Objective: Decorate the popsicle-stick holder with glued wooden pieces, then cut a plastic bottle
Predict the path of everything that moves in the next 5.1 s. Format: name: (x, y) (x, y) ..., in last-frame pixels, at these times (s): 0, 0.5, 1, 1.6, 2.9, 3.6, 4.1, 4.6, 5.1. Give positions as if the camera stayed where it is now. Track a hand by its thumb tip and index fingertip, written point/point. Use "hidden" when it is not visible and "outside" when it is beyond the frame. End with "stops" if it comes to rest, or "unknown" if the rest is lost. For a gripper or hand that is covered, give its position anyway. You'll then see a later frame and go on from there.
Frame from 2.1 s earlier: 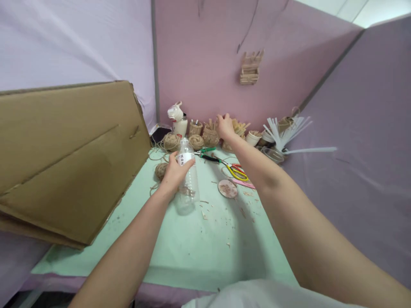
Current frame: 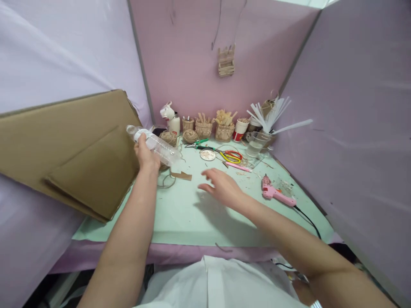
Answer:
clear plastic bottle: (155, 145) (160, 150) (194, 157) (207, 159) (216, 148) (189, 150) (189, 150) (188, 152) (188, 148)
small brown cardboard scrap: (182, 176) (232, 180) hidden hidden hidden hidden hidden hidden hidden
wooden popsicle stick: hidden hidden hidden hidden hidden hidden hidden (238, 105) (218, 131)
left hand: (142, 134)/(142, 134) (152, 135)/(152, 138) (192, 148)/(180, 142) (195, 150)/(177, 138) (208, 165)/(205, 151) (199, 156)/(188, 150) (199, 157)/(188, 151) (196, 157)/(186, 152) (197, 151)/(191, 150)
right hand: (201, 186)/(203, 181) (244, 181)/(247, 188) unknown

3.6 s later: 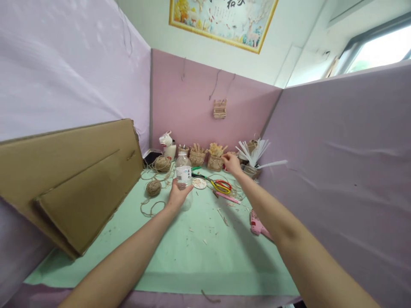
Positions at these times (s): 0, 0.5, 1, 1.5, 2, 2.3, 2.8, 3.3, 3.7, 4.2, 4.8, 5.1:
clear plastic bottle: (184, 178) (184, 178) (182, 179) (184, 176) (194, 180) (197, 181) (196, 181) (195, 181) (196, 180) (192, 177) (196, 179) (197, 180)
wooden popsicle stick: hidden hidden (230, 142) (212, 163) (198, 196) (199, 198) (198, 195) (197, 196) (197, 196) (195, 192) (199, 192) (200, 193)
left hand: (193, 184)/(183, 178) (193, 185)/(182, 179) (190, 185)/(180, 179) (191, 180)/(186, 178) (199, 196)/(193, 181) (202, 204)/(195, 183) (201, 203)/(194, 183) (200, 202)/(194, 183) (200, 203)/(194, 183) (202, 197)/(193, 184) (201, 201)/(194, 184) (202, 202)/(195, 184)
right hand: (221, 158)/(219, 159) (221, 144)/(220, 143) (219, 141)/(216, 143) (214, 152)/(215, 154) (203, 187)/(202, 189) (203, 188)/(203, 191) (201, 191)/(201, 191) (207, 187)/(208, 187) (206, 191)/(206, 191) (202, 192)/(204, 192) stops

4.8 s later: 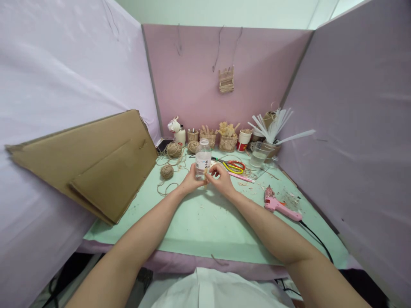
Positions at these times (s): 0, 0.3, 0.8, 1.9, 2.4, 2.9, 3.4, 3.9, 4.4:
clear plastic bottle: (203, 161) (203, 161) (203, 163) (193, 161) (192, 161) (192, 161) (196, 162) (198, 163) (198, 172)
wooden popsicle stick: (206, 173) (207, 173) (211, 168) (229, 139) hidden hidden hidden hidden hidden
pink craft knife: (241, 177) (241, 177) (241, 177) (241, 177) (241, 177) (241, 177) (241, 177) (229, 174) (213, 173)
left hand: (209, 181)/(202, 166) (209, 182)/(202, 165) (204, 173)/(202, 165) (194, 163)/(195, 163) (194, 162)/(195, 163) (194, 163)/(194, 162) (197, 163)/(197, 162) (200, 171)/(194, 163) (201, 178)/(193, 172)
right hand: (207, 173)/(211, 173) (206, 173)/(211, 175) (205, 173)/(210, 175) (236, 138)/(235, 139) (236, 124)/(234, 126) (234, 132)/(233, 131) (238, 175)/(242, 177) (233, 173)/(234, 175) (218, 178)/(215, 178)

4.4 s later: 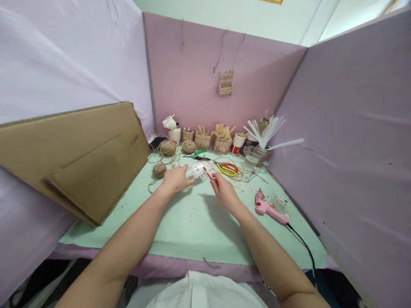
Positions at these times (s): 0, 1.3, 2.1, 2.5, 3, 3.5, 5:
pink craft knife: (209, 175) (201, 182) (200, 182) (201, 187) (201, 182) (200, 181) (199, 186)
left hand: (195, 178)/(187, 172) (188, 187)/(187, 176) stops
right hand: (213, 180)/(211, 179) (206, 192)/(199, 182) (207, 193)/(199, 182) (206, 195)/(200, 187) (205, 191)/(199, 182) (205, 191)/(199, 180) (205, 195)/(199, 189)

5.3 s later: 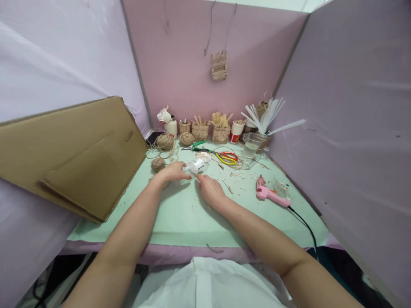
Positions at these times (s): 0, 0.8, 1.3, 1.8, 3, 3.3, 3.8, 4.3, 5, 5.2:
clear plastic bottle: (193, 168) (194, 169) (194, 168) (193, 167) (192, 168) (192, 169) (198, 169) (201, 172) stops
pink craft knife: (196, 176) (199, 176) (198, 176) (197, 175) (197, 176) (198, 176) (203, 177) (205, 181) (217, 191) (217, 191)
left hand: (190, 177)/(187, 170) (191, 182)/(188, 169) (190, 179)/(187, 169) (190, 178)/(186, 167) (188, 179)/(185, 168) (190, 179)/(185, 172) (193, 182)/(191, 169) (195, 183)/(196, 170) (193, 187)/(196, 175) (193, 188)/(195, 176)
right hand: (204, 184)/(197, 179) (205, 183)/(198, 178) (204, 183)/(198, 180) (204, 182)/(197, 179) (197, 177)/(197, 179) (199, 179)/(198, 180) (207, 186)/(204, 182) (212, 193)/(205, 185) (216, 155)/(211, 155) unknown

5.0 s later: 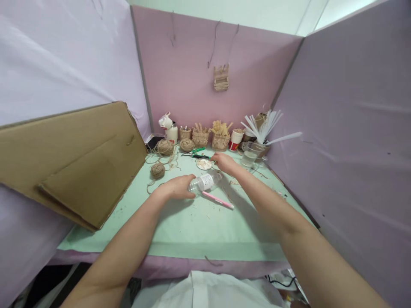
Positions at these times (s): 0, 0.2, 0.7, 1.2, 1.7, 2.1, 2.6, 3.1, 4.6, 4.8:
clear plastic bottle: (202, 183) (201, 182) (199, 183) (199, 181) (197, 178) (197, 177) (196, 177) (196, 176) stops
round wooden disc: (204, 163) (206, 159) (209, 149) stops
pink craft knife: (218, 200) (218, 200) (218, 200) (218, 200) (206, 190) (203, 186) (201, 187) stops
left hand: (193, 195)/(197, 182) (193, 195)/(196, 183) (192, 195)/(194, 183) (191, 192)/(193, 181) (193, 188)/(192, 177) (193, 190)/(191, 177) (192, 188)/(190, 177) (191, 186)/(187, 174) stops

